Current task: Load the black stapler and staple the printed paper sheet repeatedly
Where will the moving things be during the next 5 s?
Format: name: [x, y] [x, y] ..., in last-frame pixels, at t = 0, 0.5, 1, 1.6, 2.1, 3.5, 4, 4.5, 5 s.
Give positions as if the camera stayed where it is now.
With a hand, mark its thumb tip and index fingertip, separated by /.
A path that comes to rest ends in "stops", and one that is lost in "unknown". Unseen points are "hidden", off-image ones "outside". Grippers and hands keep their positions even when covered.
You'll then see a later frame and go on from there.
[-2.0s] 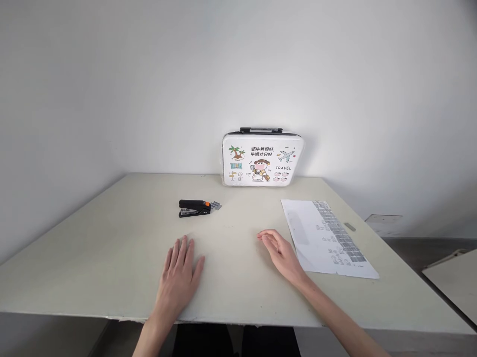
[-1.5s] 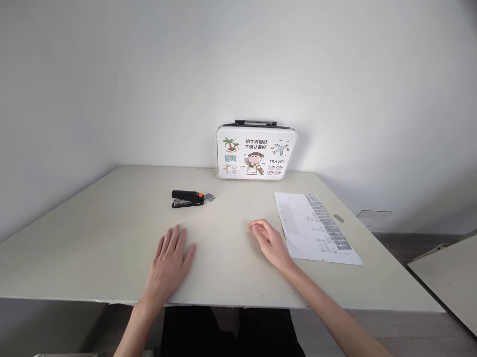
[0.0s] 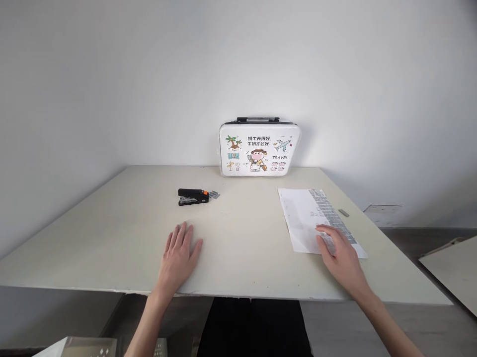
black stapler with orange button: [193, 196] [193, 196] [193, 196] [193, 196] [195, 195] [295, 244] stops
printed paper sheet: [316, 219] [315, 219] [257, 250] [247, 259] [247, 246] [226, 248] [216, 248] stops
left hand: [199, 242]/[192, 228] [199, 241]/[191, 227] [200, 240]/[194, 226] [208, 242]/[200, 223] [197, 197]/[194, 187] [213, 255]/[216, 231] [211, 251]/[218, 232] [256, 253]/[258, 235] [253, 256]/[252, 228]
right hand: [318, 237]/[314, 230] [308, 242]/[309, 228] [264, 274]/[260, 247] [274, 259]/[267, 240] [282, 249]/[278, 229] [302, 248]/[299, 240] [314, 235]/[302, 232] stops

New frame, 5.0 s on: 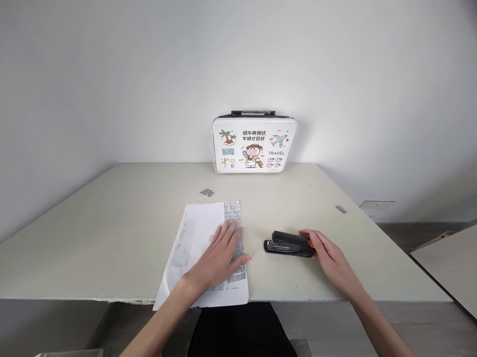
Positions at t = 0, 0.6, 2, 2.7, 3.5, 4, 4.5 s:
black stapler with orange button: [290, 244] [291, 244] [182, 191] [177, 192] stops
printed paper sheet: [208, 248] [177, 243] [173, 246] stops
left hand: [248, 258]/[247, 228] [210, 248]/[215, 223] [208, 251]/[213, 228] [218, 266]/[226, 245] [253, 272]/[255, 254] [253, 271]/[256, 253] [210, 198]/[216, 190]
right hand: [312, 234]/[299, 233] [313, 234]/[299, 233] [185, 194]/[188, 189] [218, 227]/[217, 215] [283, 255]/[277, 253] stops

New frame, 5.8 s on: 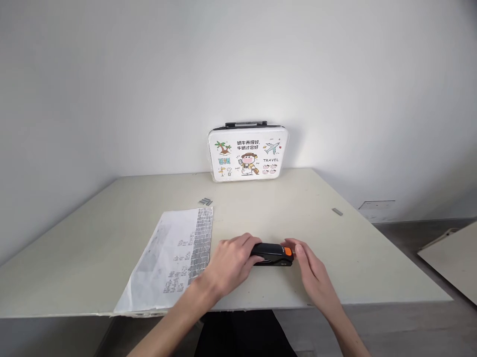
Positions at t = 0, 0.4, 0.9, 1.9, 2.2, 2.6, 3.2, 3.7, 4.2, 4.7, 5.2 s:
black stapler with orange button: [268, 254] [270, 259] stops
strip of metal staples: hidden hidden hidden hidden hidden [237, 224] [239, 257] [240, 260] [241, 264] hidden hidden
left hand: [259, 255]/[262, 247] [265, 264]/[268, 250] [255, 267]/[252, 261] [211, 204]/[208, 205] [217, 203]/[215, 207] [236, 222]/[239, 222] [238, 253]/[242, 251] [241, 260]/[244, 260] [238, 267]/[239, 265] [257, 272]/[251, 261] [234, 264]/[231, 250]
right hand: [297, 246]/[284, 243] [293, 247]/[281, 248] [292, 248]/[281, 249] [275, 263]/[275, 252] [275, 264]/[274, 252] [275, 263]/[275, 252] [275, 263]/[275, 252] [276, 263]/[275, 252] [277, 263]/[275, 251] [277, 264]/[274, 258] [275, 265]/[272, 257]

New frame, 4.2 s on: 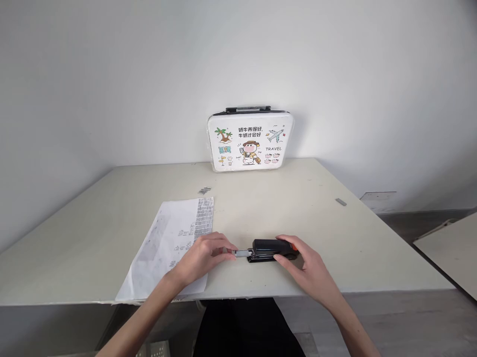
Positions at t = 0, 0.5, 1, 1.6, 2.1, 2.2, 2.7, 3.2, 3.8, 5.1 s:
black stapler with orange button: [273, 250] [275, 252] [273, 252] [273, 254] [273, 257] [273, 257] [274, 258] [271, 258] [265, 262] [264, 264]
printed paper sheet: [174, 245] [174, 245] [174, 245] [187, 248] [201, 251] [203, 251] [221, 248] [227, 248] stops
left hand: [238, 257]/[239, 255] [258, 262]/[252, 250] [234, 254]/[231, 241] [208, 289]/[210, 250] [225, 304]/[221, 251] [230, 303]/[224, 250] [260, 314]/[249, 247] [254, 289]/[250, 242] [260, 287]/[254, 242] [261, 285]/[254, 243]
right hand: [278, 253]/[276, 241] [278, 254]/[275, 247] [276, 255]/[273, 247] [276, 256]/[274, 248] [278, 259]/[273, 252] [278, 259]/[273, 252] [277, 261]/[274, 253] [263, 231]/[255, 226] [247, 241]/[243, 231] [247, 241]/[245, 233]

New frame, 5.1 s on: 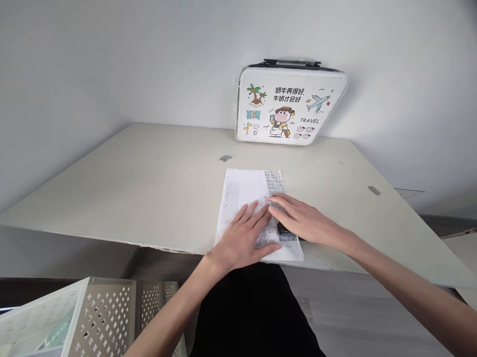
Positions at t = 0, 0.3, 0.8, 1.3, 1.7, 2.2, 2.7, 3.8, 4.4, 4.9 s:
black stapler with orange button: [286, 231] [286, 231] [286, 230] [325, 226] [288, 226] [334, 230] [351, 224] [337, 217] [272, 215] [270, 216]
printed paper sheet: [256, 211] [256, 211] [256, 211] [256, 211] [255, 211] [257, 209] [264, 210] [330, 192] stops
left hand: [283, 249]/[277, 211] [283, 250]/[279, 210] [283, 251]/[278, 211] [284, 250]/[280, 213] [280, 249]/[278, 211] [275, 244]/[277, 209] [243, 240]/[246, 206] [273, 186]/[273, 178] [229, 200]/[230, 195] [229, 200]/[229, 197]
right hand: [272, 207]/[266, 201] [272, 207]/[267, 200] [272, 207]/[267, 201] [270, 212]/[261, 199] [288, 221]/[276, 216] [329, 232]/[330, 228] [345, 225]/[345, 223] [328, 220]/[327, 215] [284, 208]/[271, 207] [293, 208]/[281, 208]

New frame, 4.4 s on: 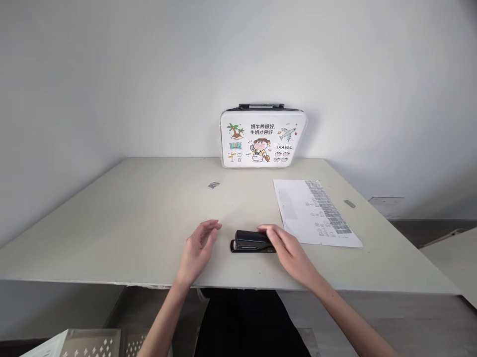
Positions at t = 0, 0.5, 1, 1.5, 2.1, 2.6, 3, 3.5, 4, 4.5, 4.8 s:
black stapler with orange button: [255, 242] [255, 243] [255, 243] [249, 264] [249, 239] [217, 199] [201, 190] stops
strip of metal staples: hidden hidden [225, 242] [224, 239] [206, 239] [196, 240] [189, 240] [208, 240] [347, 211] [355, 214] [355, 214]
left hand: [217, 230]/[219, 224] [216, 230]/[218, 226] [208, 224]/[214, 224] [216, 229]/[232, 230] [230, 246]/[231, 227] [193, 227]/[193, 226] [186, 229]/[192, 222] [197, 226]/[213, 219] [218, 232]/[228, 231] [224, 233]/[231, 238] [237, 242]/[236, 256]
right hand: [267, 233]/[257, 232] [275, 233]/[266, 232] [262, 249]/[259, 240] [260, 266]/[245, 270] [262, 247]/[255, 238] [217, 202]/[222, 197] [204, 194]/[206, 186] [214, 243]/[210, 242] [347, 213]/[348, 213] [362, 223]/[364, 221] [351, 244]/[354, 245]

